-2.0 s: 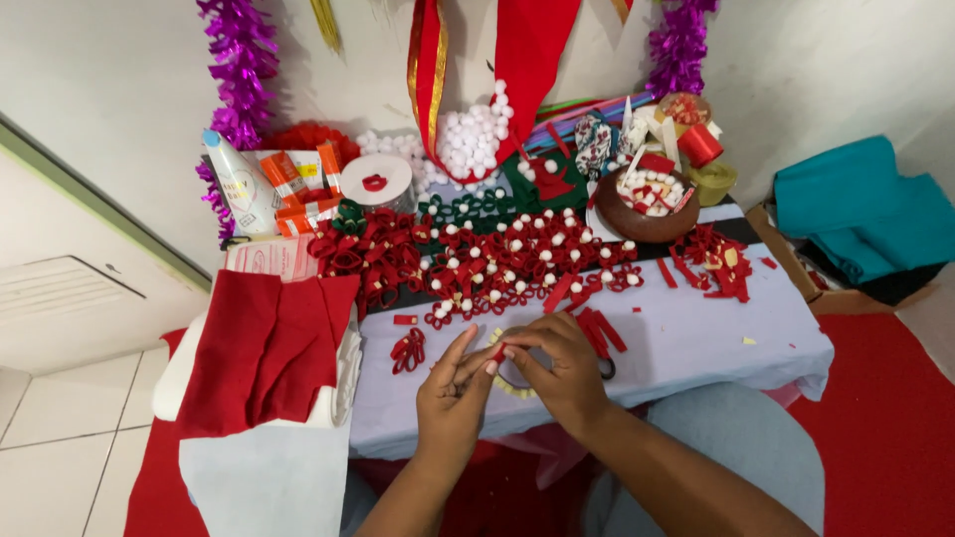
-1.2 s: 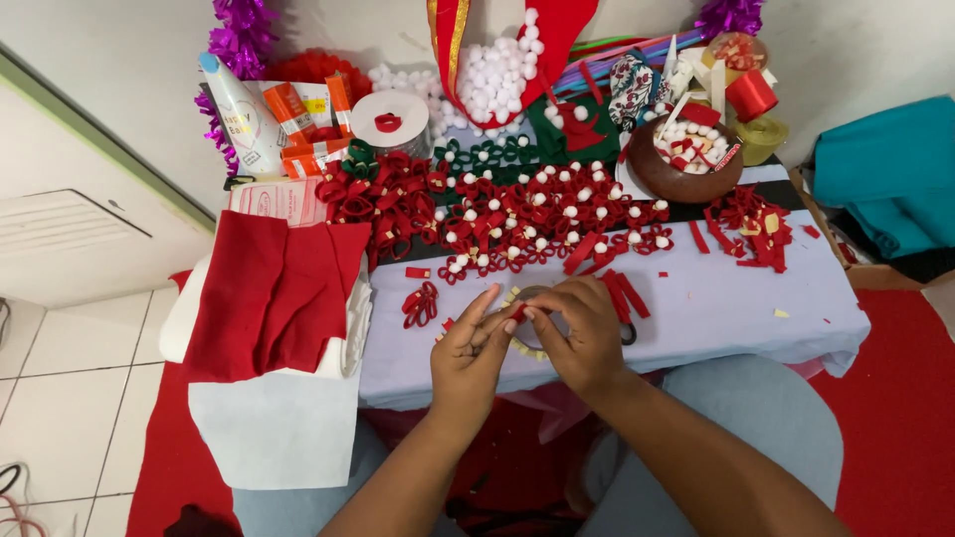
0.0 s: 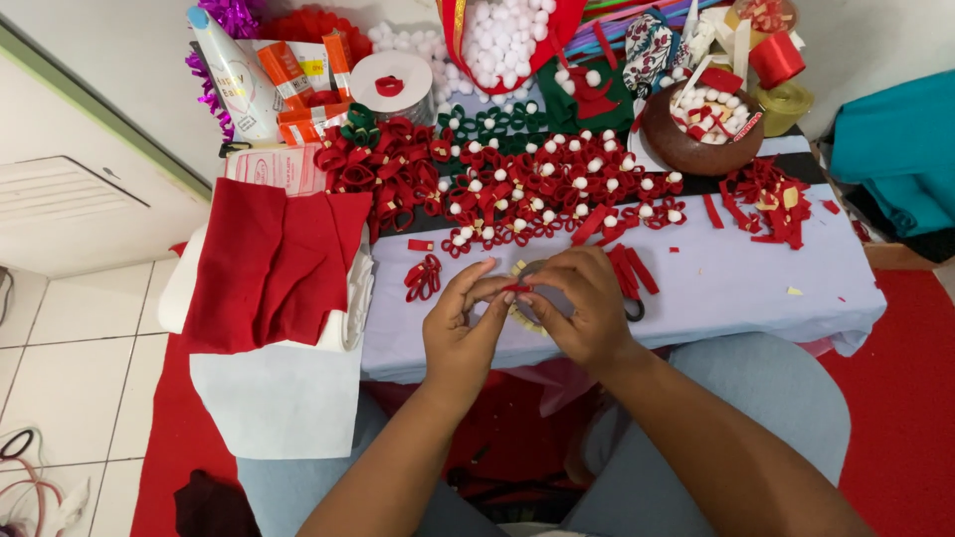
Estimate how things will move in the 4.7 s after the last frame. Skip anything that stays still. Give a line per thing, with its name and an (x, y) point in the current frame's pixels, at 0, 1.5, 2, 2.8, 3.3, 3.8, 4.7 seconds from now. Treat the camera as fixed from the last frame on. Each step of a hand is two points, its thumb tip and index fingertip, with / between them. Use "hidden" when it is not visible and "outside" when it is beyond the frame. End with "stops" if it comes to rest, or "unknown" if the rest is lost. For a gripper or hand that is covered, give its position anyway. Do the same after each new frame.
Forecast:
left hand: (512, 296)/(495, 259) (520, 303)/(526, 297) (514, 299)/(518, 298) (515, 298)/(517, 296) (513, 301)/(521, 301) (513, 305)/(518, 302) (513, 304)/(514, 299)

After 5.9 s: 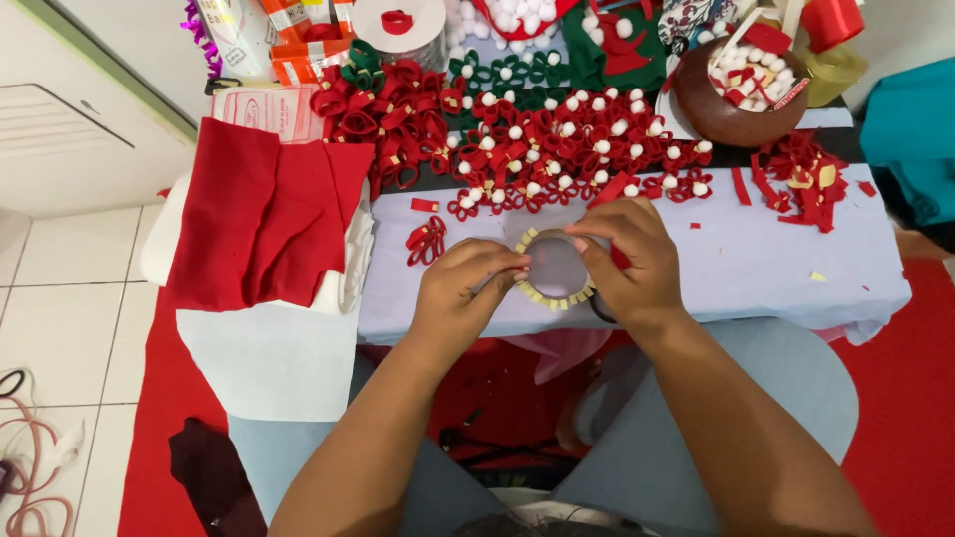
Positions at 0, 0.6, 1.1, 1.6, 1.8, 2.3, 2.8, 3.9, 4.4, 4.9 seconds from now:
small red felt strip: (524, 267) (434, 241) (455, 251) stops
small red felt strip: hidden hidden hidden hidden hidden (635, 233) (617, 236) (544, 264) (538, 257) (533, 255)
left hand: (525, 270)/(528, 262) (431, 226)/(434, 211) (418, 219)/(431, 198) (514, 264)/(538, 258) (503, 258)/(527, 253) (498, 255)/(524, 252) (502, 265)/(529, 262) (540, 285)/(549, 283) (537, 271)/(536, 267) (528, 267)/(522, 260)
right hand: (579, 233)/(568, 226) (623, 197)/(612, 196) (666, 183)/(661, 176) (634, 248)/(656, 260) (647, 245)/(658, 259) (634, 240)/(643, 241) (612, 241)/(620, 252) (550, 265)/(550, 270) (547, 257)/(546, 266) (544, 258)/(543, 266)

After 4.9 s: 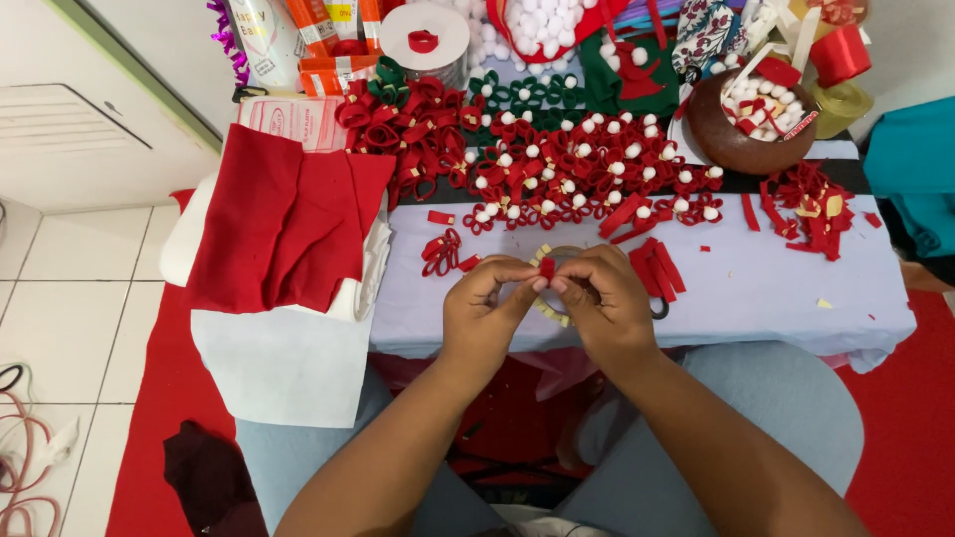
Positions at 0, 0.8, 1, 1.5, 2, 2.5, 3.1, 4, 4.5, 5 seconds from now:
small red felt strip: (546, 270) (550, 280) (551, 281) (544, 277) (524, 260) (532, 265) (550, 288) (551, 292) (547, 293) (540, 294)
left hand: (541, 281)/(535, 274) (547, 290)/(539, 253) (546, 289)/(537, 255) (542, 286)/(530, 252) (519, 268)/(502, 232) (532, 273)/(513, 233) (541, 290)/(524, 238) (543, 296)/(530, 240) (546, 300)/(534, 241) (549, 297)/(538, 242)
right hand: (557, 273)/(555, 281) (556, 275)/(555, 272) (556, 275)/(554, 274) (608, 251)/(608, 245) (612, 288)/(615, 297) (587, 274)/(582, 275) (570, 287)/(565, 291) (562, 289)/(564, 294) (560, 287)/(566, 293) (558, 286)/(558, 285)

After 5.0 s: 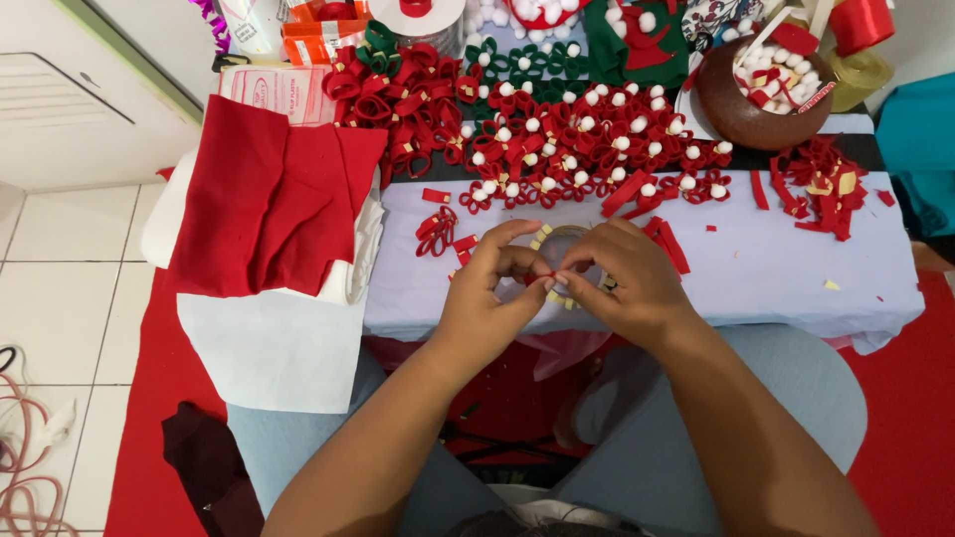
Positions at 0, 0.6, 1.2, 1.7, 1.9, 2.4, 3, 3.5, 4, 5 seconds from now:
small red felt strip: (540, 279) (532, 261) (541, 260) (546, 261) (545, 262) (550, 263) (547, 261) (545, 257) (548, 256) (440, 202)
left hand: (549, 282)/(538, 225) (537, 265)/(513, 217) (543, 266)/(521, 223) (545, 267)/(528, 226) (546, 269)/(529, 228) (545, 267)/(528, 231) (541, 270)/(530, 230) (536, 268)/(525, 228) (538, 265)/(528, 220) (431, 220)/(432, 178)
right hand: (559, 270)/(559, 270) (556, 257)/(554, 258) (559, 253)/(553, 251) (557, 259)/(552, 249) (556, 259)/(550, 250) (559, 257)/(553, 257) (553, 259)/(550, 249) (556, 254)/(557, 250) (550, 262)/(551, 243) (720, 211)/(699, 217)

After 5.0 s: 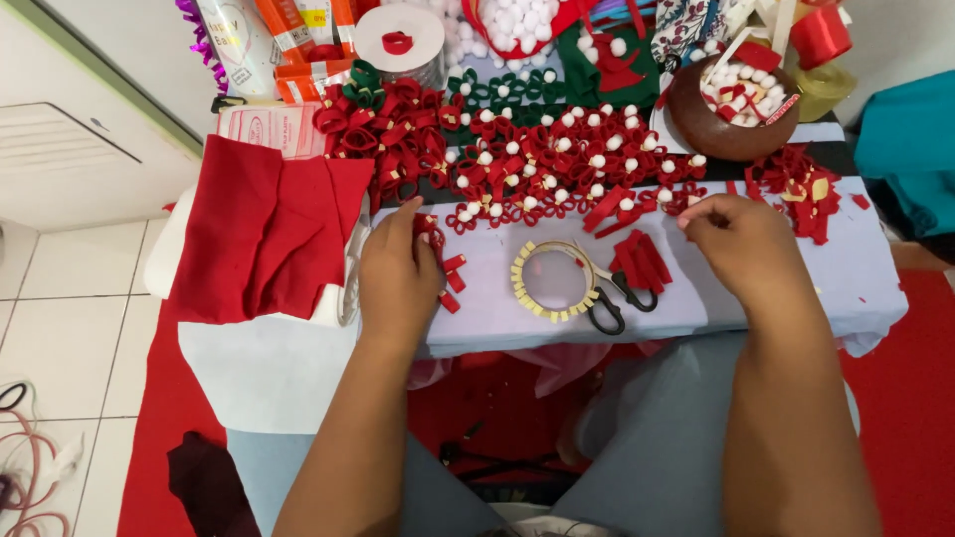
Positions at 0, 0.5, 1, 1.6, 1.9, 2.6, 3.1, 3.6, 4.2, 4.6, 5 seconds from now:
small red felt strip: (625, 264) (625, 260) (583, 273) (535, 275) (532, 273) (529, 272) (536, 279) (507, 265) stops
left hand: (417, 241)/(416, 201) (478, 255)/(500, 248) (540, 302)/(558, 293) (530, 286)/(527, 281) (529, 284)/(522, 273) (533, 279)/(532, 270) (535, 286)/(536, 277) (506, 272)/(504, 264) stops
right hand: (694, 220)/(676, 227) (617, 261)/(638, 266) (590, 263)/(584, 264) (539, 281)/(535, 286) (538, 280)/(539, 286) (536, 277)/(533, 285) (547, 273)/(541, 271) (586, 256)/(580, 248) (533, 246)/(529, 238) stops

